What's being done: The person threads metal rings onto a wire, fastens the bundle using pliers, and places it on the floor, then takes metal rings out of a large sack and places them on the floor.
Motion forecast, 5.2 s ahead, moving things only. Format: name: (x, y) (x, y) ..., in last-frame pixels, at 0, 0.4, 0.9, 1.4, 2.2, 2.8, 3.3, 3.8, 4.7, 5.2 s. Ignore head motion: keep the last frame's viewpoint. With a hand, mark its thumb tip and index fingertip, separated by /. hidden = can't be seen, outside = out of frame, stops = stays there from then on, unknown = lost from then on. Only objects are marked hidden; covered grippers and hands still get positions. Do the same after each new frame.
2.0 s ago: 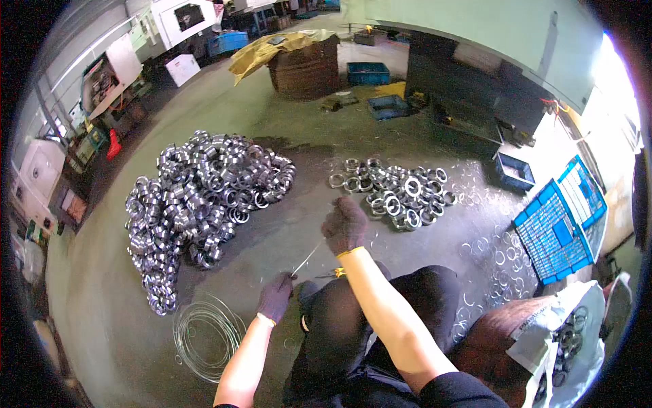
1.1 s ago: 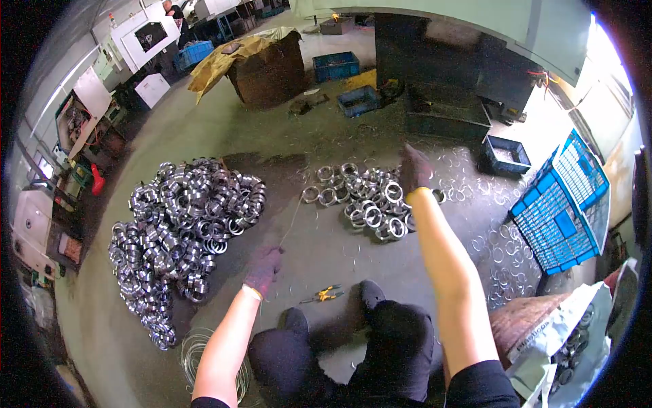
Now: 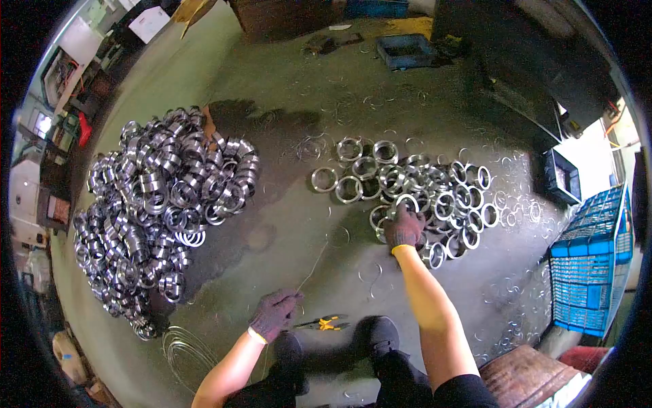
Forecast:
thin metal wire: (311, 272) (323, 288) (304, 313) (295, 301) (318, 262) (329, 267) (340, 288) (302, 310) (334, 266) (336, 254)
bundle of steel rings: (405, 207) (362, 250) (311, 306) (296, 296) (275, 296) stops
handful of steel rings: hidden hidden hidden (407, 260) (426, 254) (422, 253) (393, 253) (316, 298) hidden hidden
handful of steel rings: hidden hidden hidden hidden hidden hidden hidden (422, 260) (451, 248) (431, 255)
left hand: (294, 304)/(301, 298) (305, 308)/(311, 301) (319, 331)/(327, 306) (299, 313)/(303, 307) (305, 292)/(310, 285) (310, 298)/(315, 292) (318, 306)/(325, 297) (311, 317)/(318, 304) (317, 301)/(324, 298) (316, 295)/(322, 287)
right hand: (391, 224)/(399, 206) (364, 264)/(368, 243) (312, 334)/(317, 310) (314, 302)/(314, 298) (419, 268)/(433, 263) (408, 254)/(411, 251) (395, 267)/(394, 257) (330, 293)/(336, 296) (448, 254)/(456, 245) (421, 267)/(429, 259)

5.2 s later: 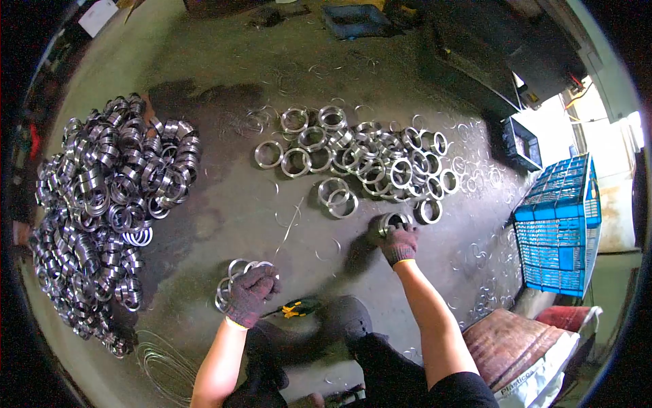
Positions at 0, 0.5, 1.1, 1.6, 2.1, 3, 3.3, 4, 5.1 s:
thin metal wire: (287, 234) (286, 264) (292, 268) (255, 290) (246, 290) (307, 238) (309, 246) (330, 261) (281, 282)
handful of steel rings: (393, 224) (327, 189) (337, 212) (257, 286) (234, 300) hidden hidden hidden hidden
handful of steel rings: hidden hidden hidden hidden hidden (423, 169) (445, 178) (428, 211) (295, 274)
left hand: (272, 282)/(277, 273) (275, 289)/(279, 280) (275, 293)/(281, 280) (272, 296)/(278, 286) (240, 281)/(243, 269) (281, 284)/(287, 279) (283, 284)/(289, 277) (297, 293)/(302, 279) (271, 286)/(270, 275)
right hand: (383, 239)/(390, 229) (330, 188)/(332, 183) (356, 220)/(355, 206) (278, 284)/(291, 283) (257, 305)/(263, 297) (416, 177)/(417, 167) (426, 177)/(430, 175) (433, 213)/(432, 205) (298, 290)/(294, 281)

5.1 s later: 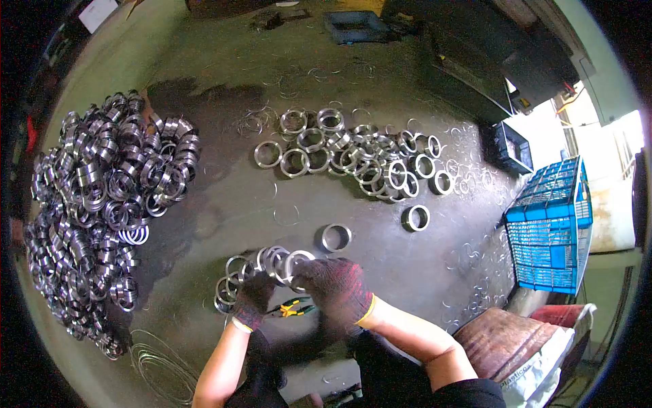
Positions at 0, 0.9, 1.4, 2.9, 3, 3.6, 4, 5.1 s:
thin metal wire: (283, 277) (319, 236) (321, 247) (283, 270) (279, 265) (304, 229) (309, 232) (338, 254)
single steel ring: (336, 238) (336, 238) (336, 238) (336, 238) (336, 238) (335, 237) (416, 186) (400, 217)
handful of steel rings: (395, 177) (388, 182) (384, 186) (286, 271) (285, 264) hidden hidden hidden
left hand: (271, 283)/(270, 272) (300, 276)/(307, 268) (298, 280)/(304, 271) (269, 270)/(275, 256) (278, 275)/(281, 260) (294, 267)/(301, 258) (298, 273)/(301, 262) (315, 275)/(322, 262)
right hand: (303, 283)/(299, 274) (379, 195)/(377, 186) (380, 195)/(380, 190) (316, 265)/(309, 262) (303, 273)/(295, 268) (341, 247)/(342, 237) (406, 193)/(413, 187) (400, 228)/(401, 209)

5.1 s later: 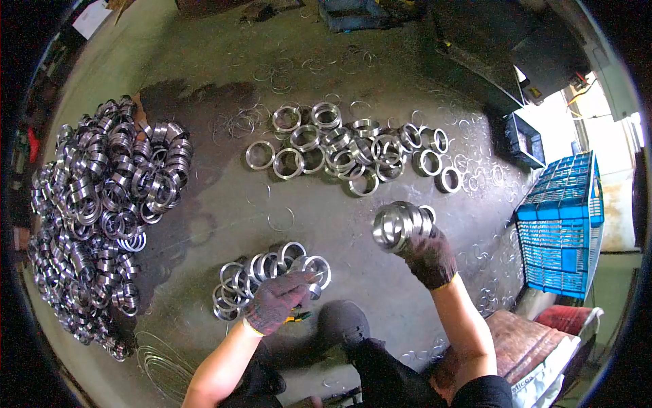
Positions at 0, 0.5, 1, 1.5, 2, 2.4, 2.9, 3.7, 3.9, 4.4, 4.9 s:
thin metal wire: (328, 269) (326, 280) (296, 276) (343, 240) (352, 238) (364, 249) (337, 288) (273, 296) (255, 285) (256, 282) (263, 278)
bundle of steel rings: (265, 273) (265, 273) (265, 273) (265, 273) (265, 273) (265, 273) (265, 273) (297, 270) (295, 265) (301, 261) (306, 260)
single steel ring: (399, 226) (298, 283) (310, 281) hidden hidden hidden hidden hidden hidden hidden hidden
steel ring stack: (426, 215) (426, 215) (426, 215) (423, 218) (455, 180) (447, 210) (354, 276) hidden hidden hidden hidden
left hand: (303, 292)/(311, 278) (297, 299)/(302, 278) (293, 287)/(295, 268) (336, 279)/(343, 270) (344, 275)/(350, 266) (348, 279)/(356, 269) (341, 294)/(346, 285) (261, 291)/(264, 282) (197, 309)/(199, 306) (220, 307)/(224, 306) (231, 303)/(233, 300)
right hand: (397, 242)/(399, 219) (330, 292)/(331, 278) (331, 276)/(323, 276) (422, 236)/(423, 225) (448, 191)/(453, 185) (439, 209)/(440, 208) (363, 304)/(369, 285) (378, 286)/(373, 278) (380, 287)/(375, 280) (385, 289)/(383, 274) (398, 296)/(398, 278)

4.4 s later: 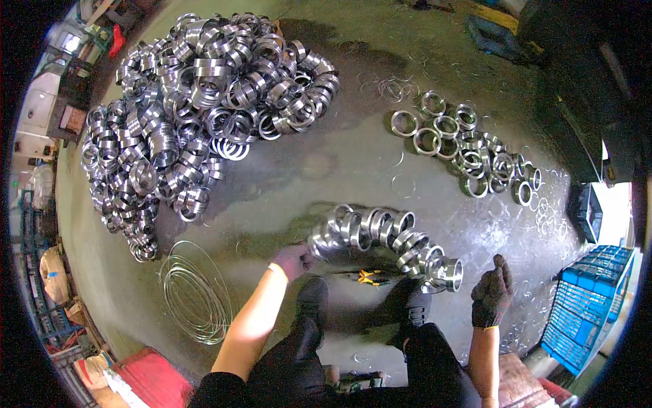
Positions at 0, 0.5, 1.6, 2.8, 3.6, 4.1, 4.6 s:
thin metal wire: (377, 231) (387, 229) (350, 149) (342, 251) (342, 250) (347, 255) (333, 250)
bundle of steel rings: (382, 235) (388, 235) (345, 155) (346, 198) stops
left hand: (306, 245)/(311, 246) (324, 244)/(323, 243) (241, 194)/(248, 198) (350, 278)/(353, 284) (339, 250)/(340, 256) (350, 256)/(348, 254) (318, 250)/(316, 248)
right hand: (499, 267)/(496, 257) (504, 277)/(504, 265) (468, 159)/(462, 159) (344, 244)/(343, 240) (364, 270)/(365, 264) (347, 280)/(347, 274) (351, 241)/(342, 252)

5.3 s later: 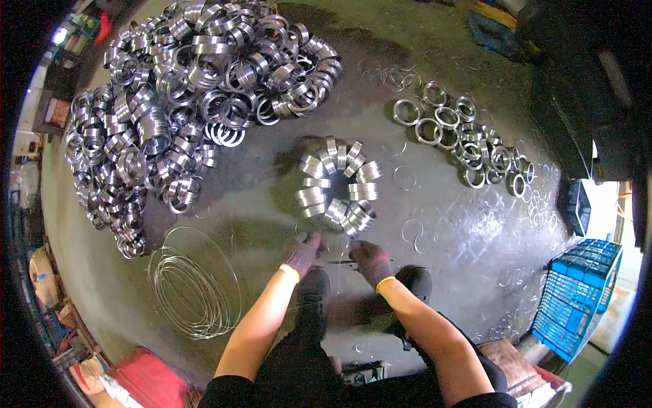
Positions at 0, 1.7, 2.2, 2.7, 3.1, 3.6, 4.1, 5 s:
thin metal wire: (338, 248) (331, 249) (337, 244) (329, 258) (328, 245) (325, 259) (325, 265) (323, 265)
yellow-handled pliers: (348, 263) (348, 263) (348, 263) (348, 263) (370, 263) (365, 280) (383, 265) (384, 259)
left hand: (324, 241)/(328, 241) (313, 247)/(319, 244) (335, 245)/(335, 249) (327, 239)/(335, 237) (334, 245)/(325, 245) (330, 230)/(341, 241) (342, 241)/(335, 241) (333, 235)/(341, 242)
right hand: (348, 249)/(346, 245) (339, 258)/(337, 252) (334, 261)/(333, 259) (335, 285)/(333, 279) (373, 268)/(377, 255) (370, 294)/(376, 290) (384, 277)/(392, 274) (389, 278)/(394, 276)

